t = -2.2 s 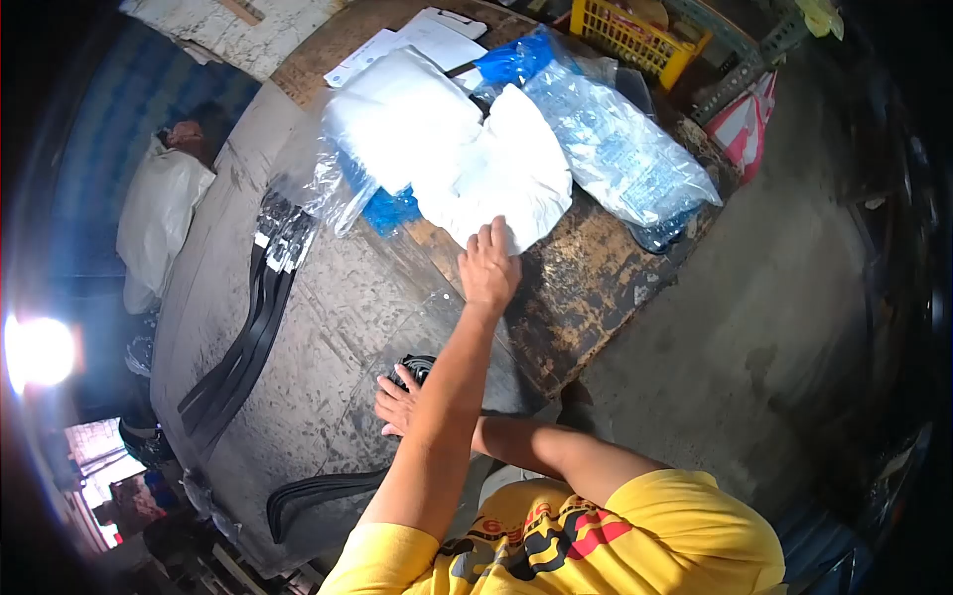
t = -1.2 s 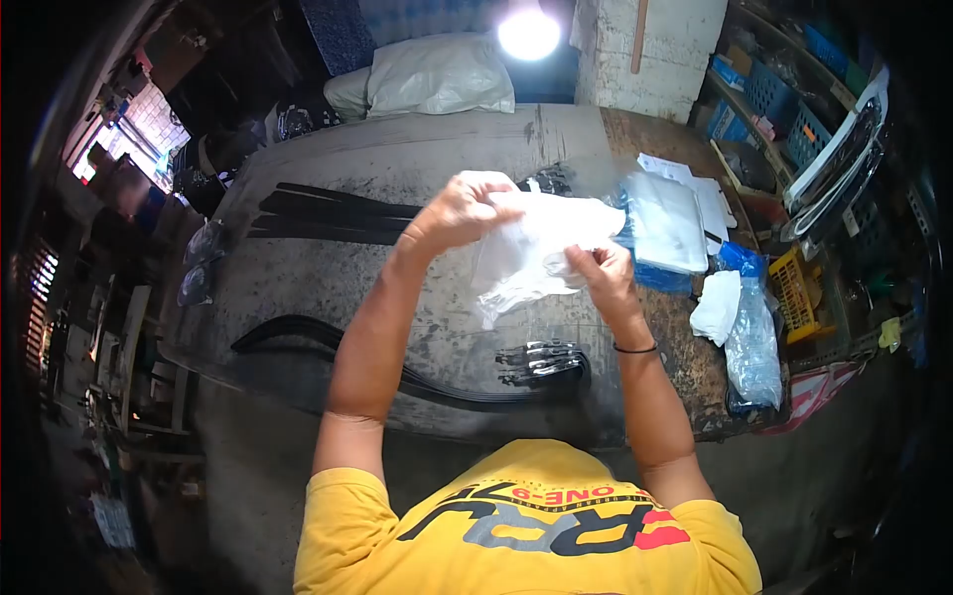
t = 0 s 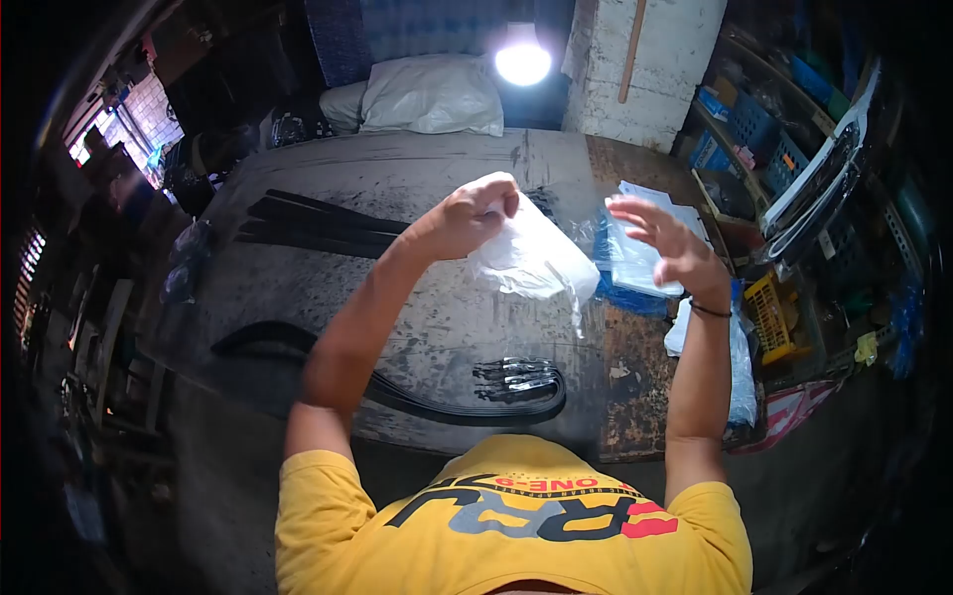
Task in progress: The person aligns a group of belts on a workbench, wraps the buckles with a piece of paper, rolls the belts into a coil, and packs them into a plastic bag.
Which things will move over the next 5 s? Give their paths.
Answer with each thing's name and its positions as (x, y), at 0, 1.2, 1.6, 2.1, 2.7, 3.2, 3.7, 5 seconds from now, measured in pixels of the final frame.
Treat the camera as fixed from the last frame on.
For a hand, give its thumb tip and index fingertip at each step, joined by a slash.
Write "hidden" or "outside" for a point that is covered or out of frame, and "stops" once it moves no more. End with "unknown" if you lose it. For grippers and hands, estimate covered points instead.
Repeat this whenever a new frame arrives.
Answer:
white wrapping paper: (533, 256) (562, 254) (568, 249) (565, 265) (557, 268) (562, 266) (513, 329) (498, 431)
left hand: (491, 220)/(509, 211) (511, 221)/(514, 212) (556, 242)/(562, 241) (538, 243)/(544, 242) (550, 262)/(545, 253) (549, 277)/(549, 256) (497, 335)/(503, 326) (491, 431)/(483, 414)
right hand: (650, 275)/(622, 207) (605, 238)/(596, 234) (610, 201)/(585, 204) (588, 249)/(591, 239) (577, 275)/(575, 252) (579, 281)/(571, 257) (531, 330)/(523, 322) (515, 434)/(506, 426)

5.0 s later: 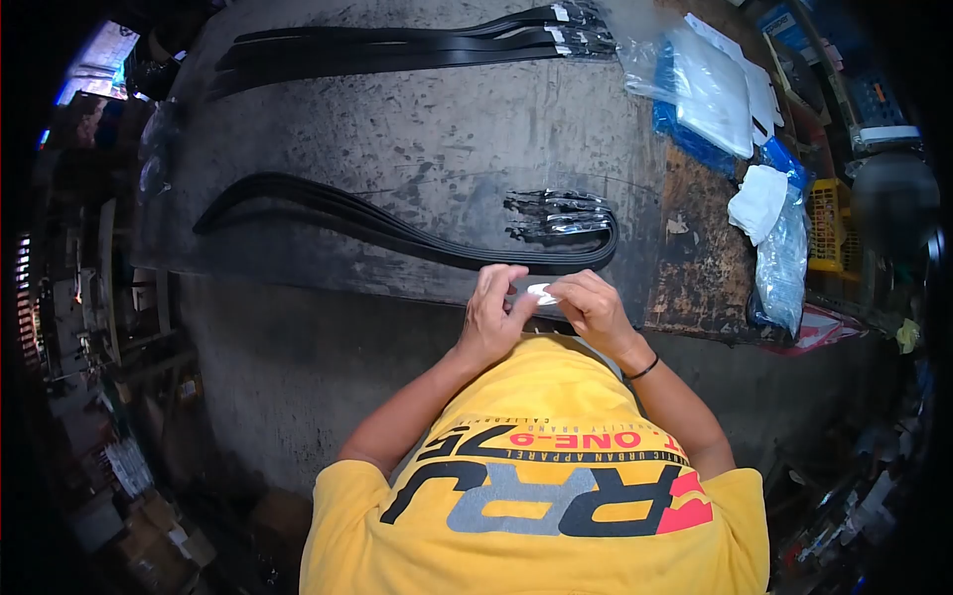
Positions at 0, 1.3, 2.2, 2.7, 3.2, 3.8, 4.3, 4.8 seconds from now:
white wrapping paper: (542, 295) (530, 252) (523, 248) (521, 251) (518, 248) (520, 250) (518, 248) (507, 248)
bundle of black belts: (432, 247) (451, 249) (447, 248) stops
left hand: (532, 295)/(523, 271) (510, 255)/(514, 241) (500, 254)/(506, 239) (508, 260)/(510, 251) (510, 252)/(507, 243) (512, 257)/(509, 243) (515, 270)/(506, 244) (511, 259)/(467, 231)
right hand: (562, 300)/(553, 290) (536, 226)/(545, 209) (535, 225)/(542, 209) (535, 222)/(542, 208) (535, 222)/(543, 207) (536, 221)/(543, 208) (538, 230)/(541, 217) (538, 237)/(541, 226)

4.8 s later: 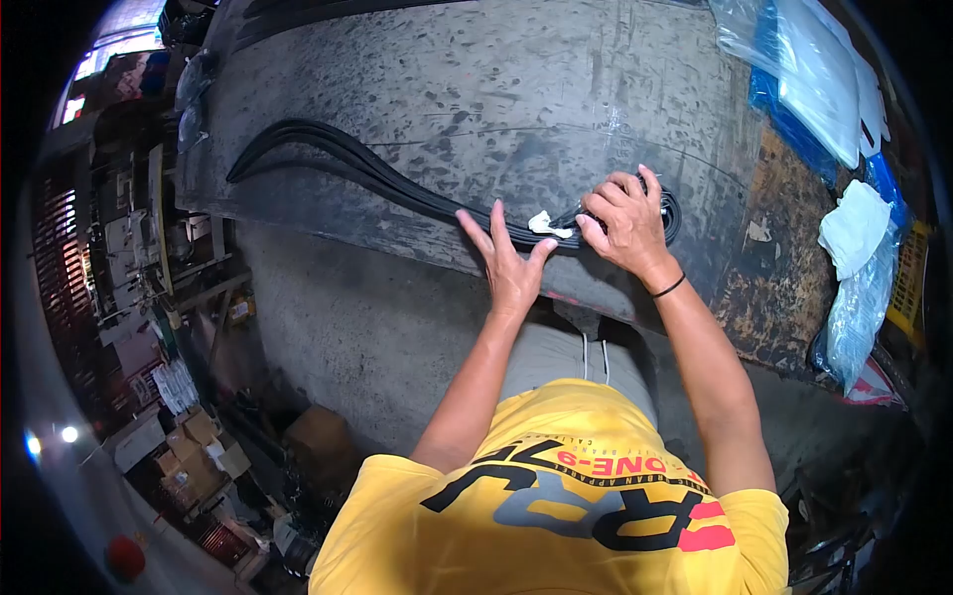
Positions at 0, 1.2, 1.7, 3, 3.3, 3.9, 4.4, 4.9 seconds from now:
white wrapping paper: (546, 226) (616, 189) hidden hidden hidden hidden hidden (489, 192)
bundle of black belts: (469, 217) (611, 199) (540, 193) (472, 197) (474, 199) (489, 198) (489, 196) (531, 211)
left hand: (550, 240)/(500, 200) (613, 193)/(618, 162) (545, 153)/(517, 111) (465, 132)/(434, 98) (470, 142)/(469, 110) (471, 139)/(477, 128) (455, 134)/(458, 119) (474, 192)/(464, 171)
right hand: (585, 220)/(591, 206) (654, 239)/(668, 229) (552, 155)/(565, 129) (471, 154)/(487, 163) (481, 144)/(481, 134) (541, 195)/(536, 160) (524, 228)/(557, 167) (587, 239)/(601, 168)

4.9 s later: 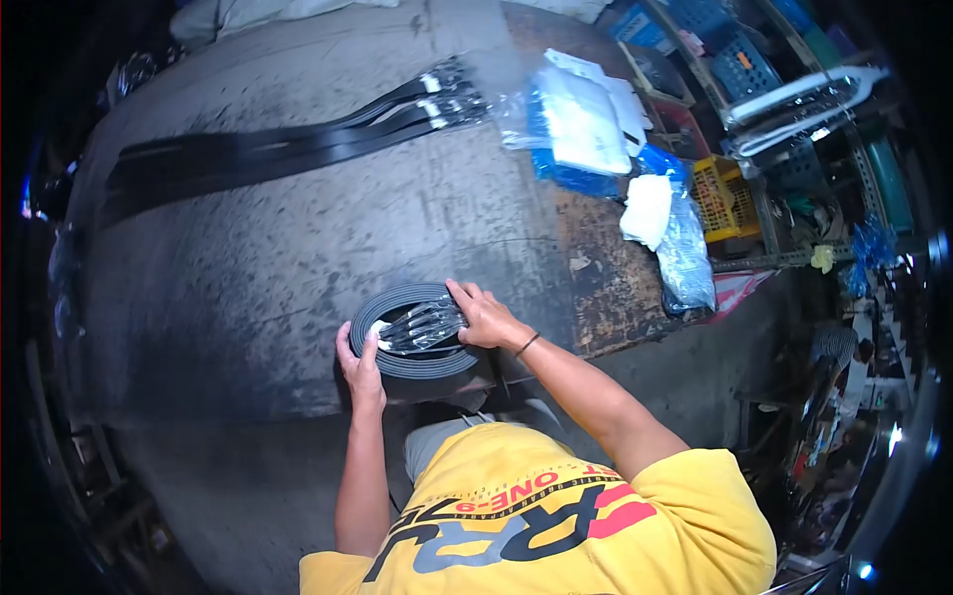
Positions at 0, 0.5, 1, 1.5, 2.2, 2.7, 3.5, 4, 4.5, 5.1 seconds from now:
white wrapping paper: (378, 330) (574, 248) hidden hidden hidden hidden hidden hidden hidden hidden
bundle of black belts: (415, 332) (591, 268) (645, 271) (627, 219) (615, 202) (502, 277) (492, 282) (470, 269) (487, 258) (500, 256)
clear plastic bag: (524, 119) (524, 119) (520, 104) (579, 101) (605, 215) (504, 295) (496, 291) (499, 289) (498, 304) (517, 290)
left hand: (369, 333)/(350, 321) (585, 252)/(554, 223) (578, 141)/(571, 127) (621, 124)/(616, 127) (590, 344)/(584, 348) (428, 239)/(434, 239) (598, 314)/(594, 307) (631, 340)/(619, 333) (498, 261)/(497, 228) (496, 259)/(499, 228)
right hand: (464, 333)/(453, 277) (614, 295)/(613, 248) (655, 294)/(645, 260) (633, 242)/(620, 222) (601, 232)/(614, 208) (539, 293)/(543, 251) (535, 276)/(528, 237) (507, 247)/(491, 212) (510, 265)/(508, 234) (511, 253)/(557, 220)

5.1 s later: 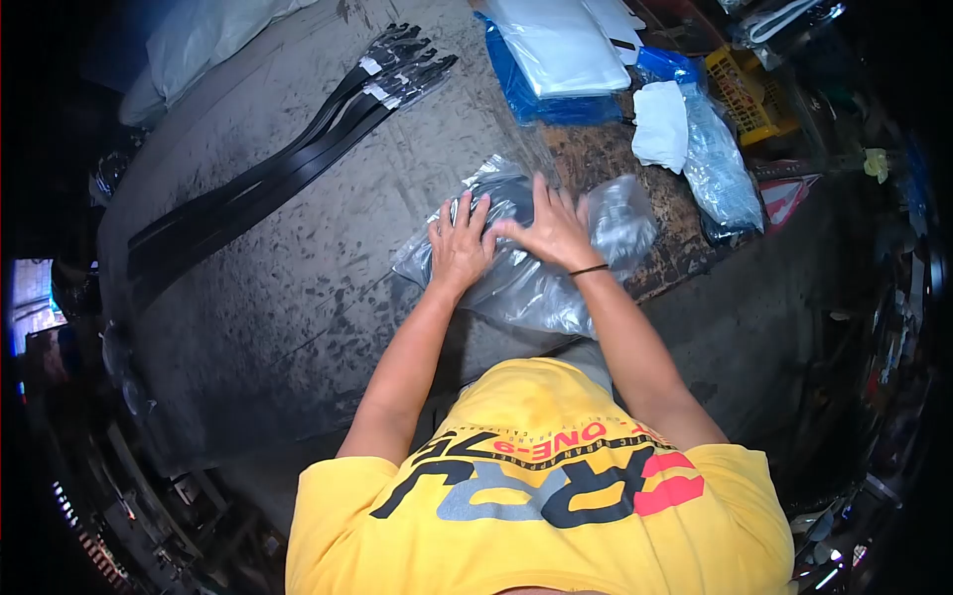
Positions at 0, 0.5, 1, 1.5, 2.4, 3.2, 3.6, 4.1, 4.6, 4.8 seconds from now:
bundle of black belts: (491, 231) (496, 243) (577, 261) (621, 217) hidden (582, 490) (590, 501) (625, 425) (816, 74) (854, 163)
clear plastic bag: (529, 256) (499, 267) (577, 218) (631, 168) (655, 325) (609, 482) (652, 479) (644, 291) hidden hidden
left hand: (492, 233)/(485, 199) (515, 314)/(544, 271) (574, 209)/(571, 189) (646, 185)/(627, 129) (675, 321)/(727, 232) (634, 501)/(669, 390) (602, 527)/(623, 408) (738, 338)/(689, 307) unknown
right hand: (498, 229)/(547, 172) (522, 310)/(526, 289) (578, 306)/(588, 224) (622, 202)/(606, 165) unknown

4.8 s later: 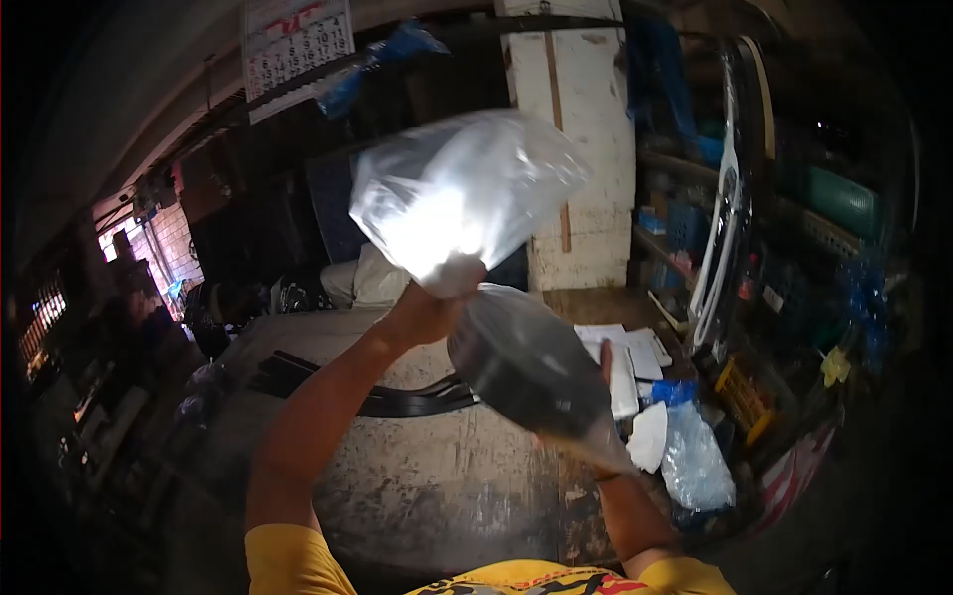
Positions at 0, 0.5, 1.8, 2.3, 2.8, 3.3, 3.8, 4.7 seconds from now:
bundle of black belts: (529, 361) (445, 458) (477, 439) (493, 465) (599, 359) (485, 494) (503, 507) (493, 516)
clear plastic bag: (499, 305) (445, 406) (477, 422) (495, 454) (589, 351) (483, 487) (503, 503) (490, 513)
left hand: (471, 282)/(477, 275) (441, 377)/(435, 388) (505, 359)/(506, 358) (497, 393)/(507, 397) (517, 336)/(529, 326) (477, 468)/(478, 463) (502, 496)/(500, 494) (488, 517)/(491, 517)
right hand: (598, 354)/(551, 336) (580, 392)/(579, 408) (488, 322)/(487, 273) (528, 355)/(540, 330) (529, 382)/(520, 386) (485, 469)/(486, 473) (512, 497)/(509, 491) (504, 518)/(504, 500)

